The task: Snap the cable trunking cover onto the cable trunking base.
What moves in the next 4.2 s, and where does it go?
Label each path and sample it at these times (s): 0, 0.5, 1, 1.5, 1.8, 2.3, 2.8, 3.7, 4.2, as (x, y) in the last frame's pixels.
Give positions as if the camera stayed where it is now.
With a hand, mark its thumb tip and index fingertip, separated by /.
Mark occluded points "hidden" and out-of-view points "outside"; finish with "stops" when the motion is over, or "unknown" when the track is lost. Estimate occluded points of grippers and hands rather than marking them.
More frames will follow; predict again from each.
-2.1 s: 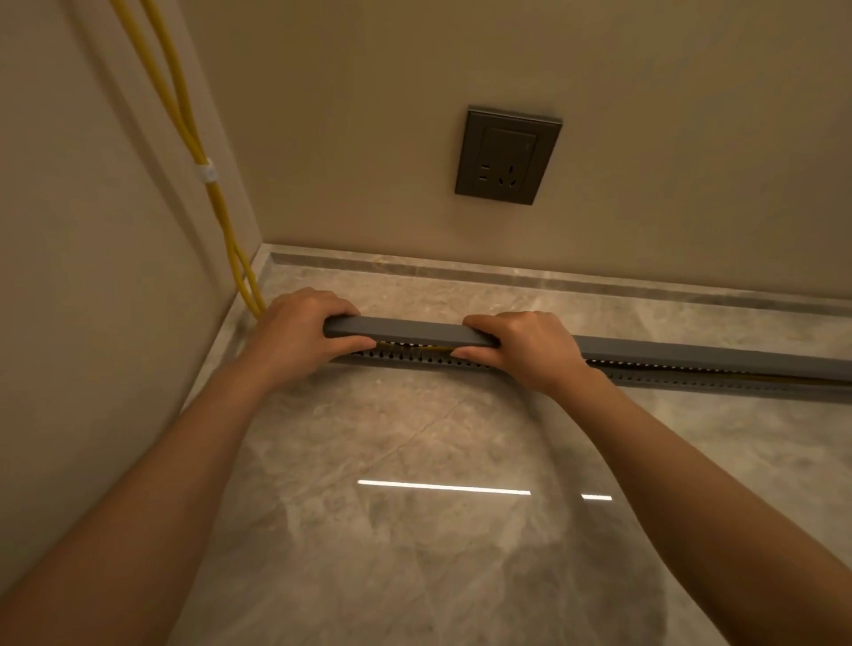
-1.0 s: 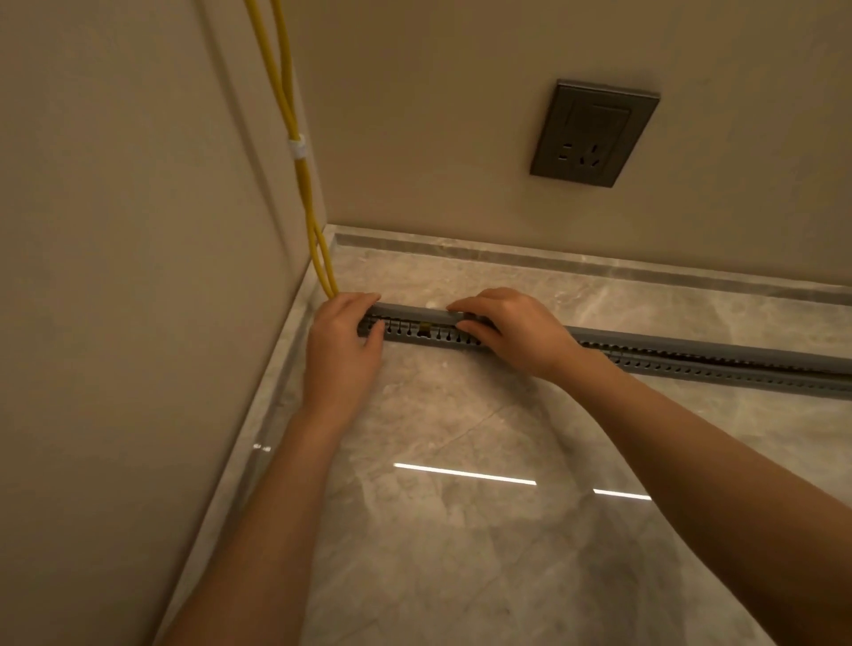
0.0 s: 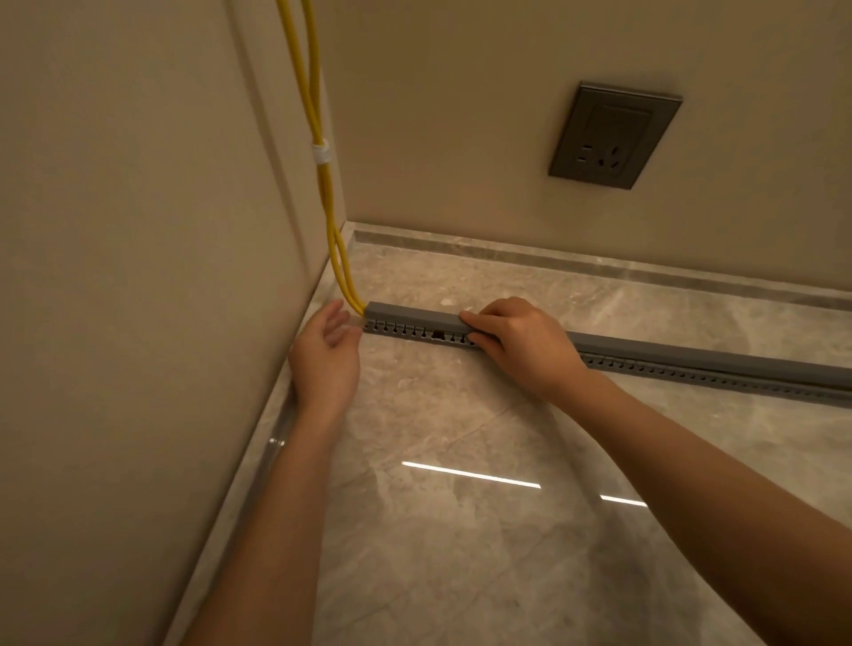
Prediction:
grey trunking cover strip: (719, 361) (708, 361) (706, 360) (701, 353) (712, 361) (723, 357) (727, 360) stops
grey slotted trunking base: (719, 380) (708, 380) (706, 380) (700, 373) (711, 380) (722, 377) (727, 382) stops
left hand: (354, 325)/(340, 298) (373, 298)/(373, 303) (372, 301)/(373, 305) (375, 299)/(392, 322) (384, 305)/(399, 321) (384, 294)/(398, 306) (383, 301)/(397, 311) (393, 302)/(407, 340) (393, 303)/(405, 327)
right hand: (473, 332)/(464, 311) (481, 340)/(471, 317) (442, 343)/(466, 320) (443, 331)/(470, 313) (447, 338)/(465, 317) (472, 338)/(465, 324) (466, 330)/(458, 322) (479, 347)/(473, 338) (437, 317)/(428, 306)

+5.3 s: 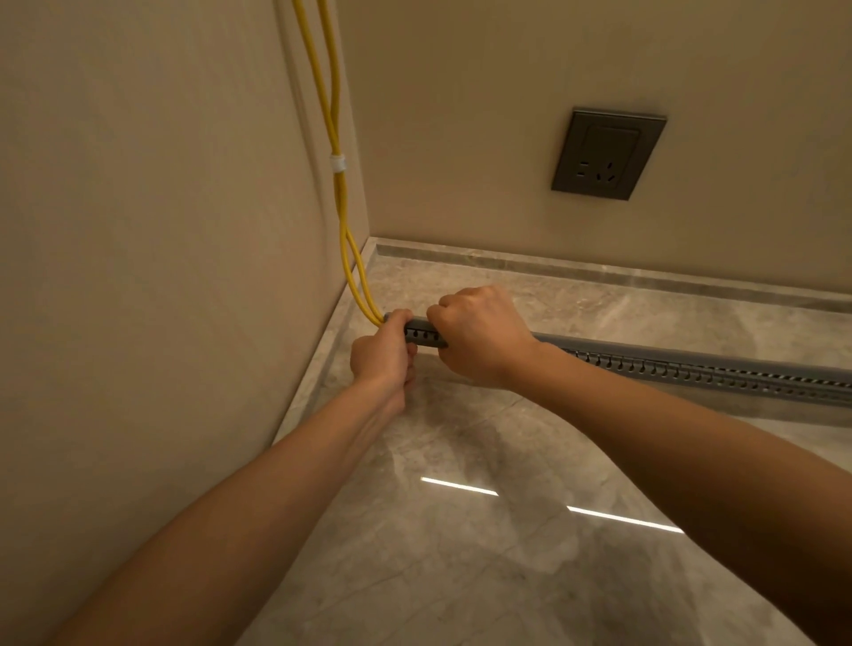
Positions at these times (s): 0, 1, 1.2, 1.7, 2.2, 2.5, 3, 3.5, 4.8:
grey trunking cover strip: (719, 360) (717, 348) (717, 349) (722, 351) (723, 351) (724, 350) (703, 342) (704, 347) (709, 355)
grey slotted trunking base: (719, 380) (717, 366) (717, 367) (721, 370) (723, 370) (723, 369) (702, 360) (703, 364) (707, 373)
left hand: (409, 314)/(415, 335) (438, 319)/(432, 300) (420, 336)/(415, 319) (436, 317)/(431, 312) (390, 350)/(398, 335) (383, 357)/(392, 343) (422, 311)/(416, 303) (409, 321)/(407, 312) (471, 338)/(459, 328)
right hand: (460, 342)/(456, 339) (453, 319)/(449, 308) (466, 312)/(460, 308) (469, 319)/(459, 321) (477, 339)/(470, 330) (498, 355)/(488, 338) (455, 338)/(451, 327) (490, 343)/(492, 326) (542, 366)/(535, 343)

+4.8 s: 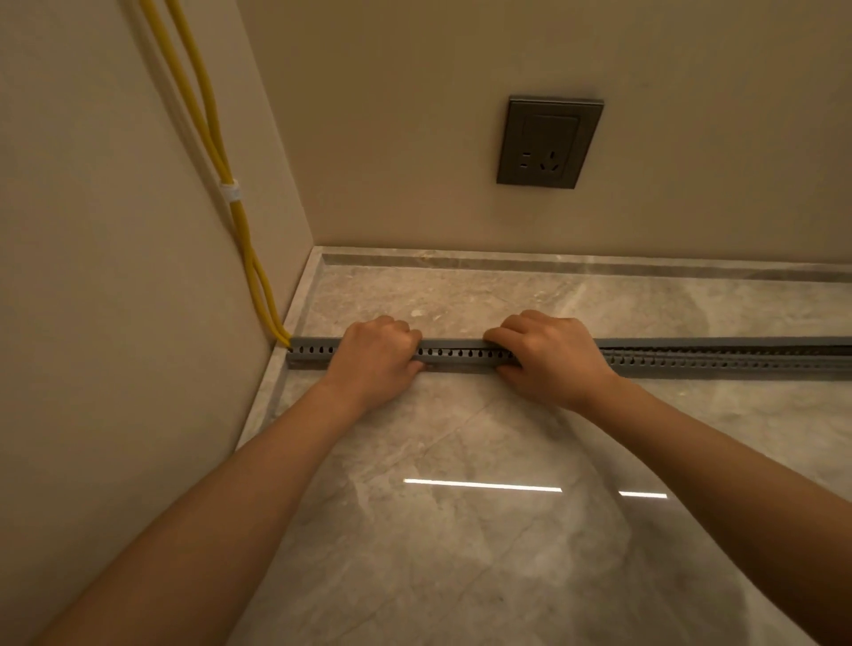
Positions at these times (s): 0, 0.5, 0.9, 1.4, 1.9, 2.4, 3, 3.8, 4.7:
grey trunking cover strip: (666, 342) (661, 346) (660, 342) (658, 340) (666, 343) (654, 351) (686, 347) (671, 347) (673, 339)
grey slotted trunking base: (666, 361) (661, 363) (659, 361) (657, 359) (663, 363) (650, 368) (688, 365) (671, 365) (672, 357)
left hand: (429, 347)/(416, 336) (462, 351)/(460, 335) (497, 351)/(480, 341) (494, 345)/(476, 347) (493, 352)/(486, 342) (554, 361)/(548, 348) (602, 359)/(590, 340) (603, 368)/(590, 345) (610, 348)/(592, 356)
right hand: (505, 367)/(496, 345) (497, 354)/(494, 334) (499, 349)/(497, 335) (502, 352)/(501, 340) (536, 367)/(530, 344) (627, 360)/(606, 333) (636, 362)/(621, 345) (641, 368)/(638, 342) (641, 362)/(626, 342)

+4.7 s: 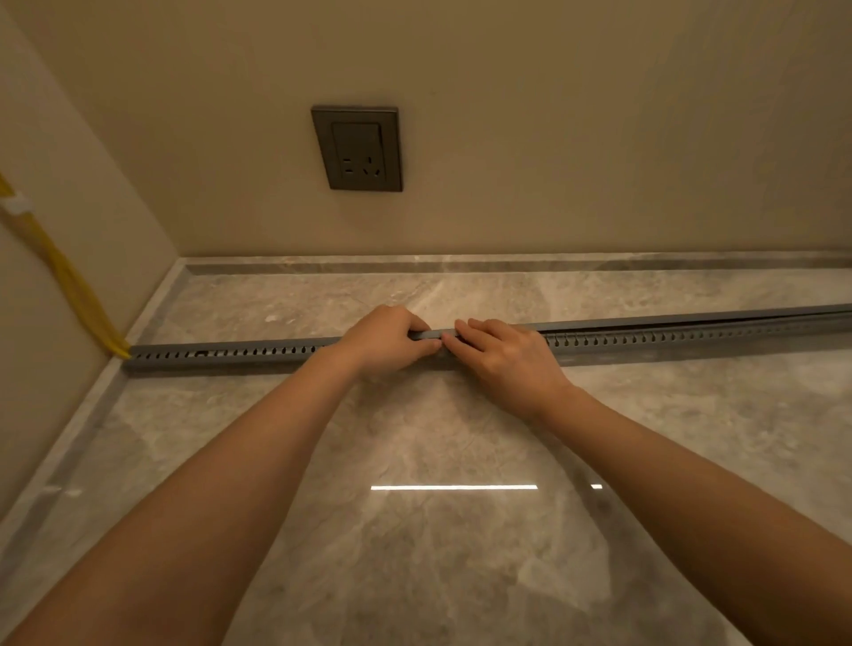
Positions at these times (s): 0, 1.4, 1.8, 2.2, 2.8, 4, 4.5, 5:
grey trunking cover strip: (499, 330) (503, 337) (504, 340) (502, 340) (504, 342) (506, 338) (514, 338) (542, 334)
grey slotted trunking base: (499, 348) (503, 352) (504, 354) (502, 355) (503, 356) (503, 352) (513, 352) (544, 349)
left hand: (441, 342)/(432, 351) (444, 361)/(422, 350) (451, 340)/(443, 334) (453, 351)/(440, 340) (452, 353)/(441, 342) (512, 337)/(505, 333) (513, 348)/(496, 336) (552, 329)/(546, 326)
right hand: (473, 354)/(455, 335) (465, 346)/(461, 338) (460, 353)/(460, 336) (515, 356)/(504, 328) (517, 351)/(505, 328) (567, 361)/(552, 328) (561, 352)/(548, 330) (567, 346)/(576, 338)

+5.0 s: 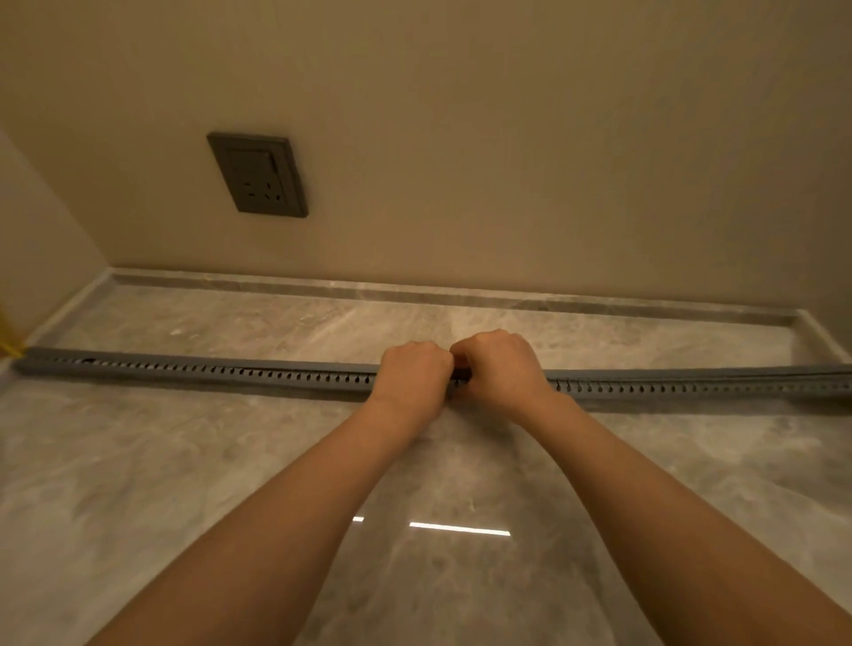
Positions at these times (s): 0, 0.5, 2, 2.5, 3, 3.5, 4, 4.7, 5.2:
grey trunking cover strip: (426, 370) (425, 372) (440, 369) (451, 370) (456, 370) (441, 372) (425, 371) (438, 372) (443, 372)
grey slotted trunking base: (426, 386) (425, 387) (439, 384) (450, 384) (456, 385) (441, 386) (425, 385) (440, 387) (444, 387)
left hand: (435, 366)/(435, 362) (445, 368)/(438, 364) (494, 365)/(490, 363) (495, 373)/(488, 370) (502, 377)/(493, 373) (553, 370)/(543, 367) (549, 371)/(544, 368) (556, 387)/(538, 378) (556, 386)/(535, 374)
right hand: (451, 385)/(456, 377) (455, 391)/(447, 370) (502, 381)/(504, 377) (553, 391)/(544, 360) (550, 389)/(542, 359) (557, 387)/(554, 375) (603, 398)/(581, 364) (649, 392)/(644, 363) (652, 392)/(649, 366)

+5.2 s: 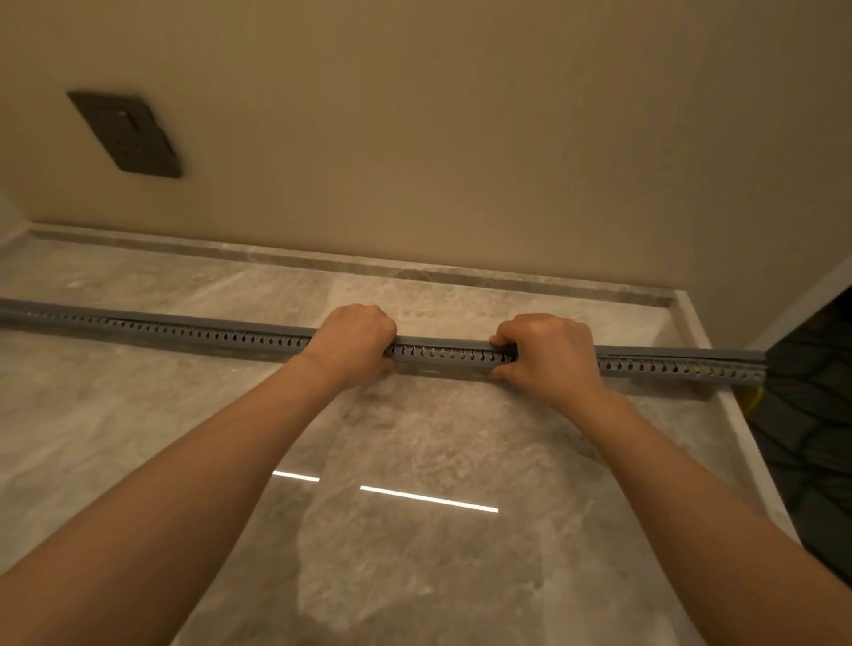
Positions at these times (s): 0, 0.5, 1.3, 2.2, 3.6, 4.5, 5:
left hand: (397, 351)/(385, 339) (460, 347)/(455, 336) (480, 346)/(476, 341) (487, 353)/(476, 344) (531, 355)/(520, 346) (523, 352)/(517, 349) (569, 372)/(542, 344)
right hand: (485, 361)/(490, 336) (483, 357)/(488, 335) (536, 372)/(518, 340) (540, 361)/(534, 333) (577, 371)/(553, 340) (599, 366)/(585, 339) (596, 362)/(582, 335)

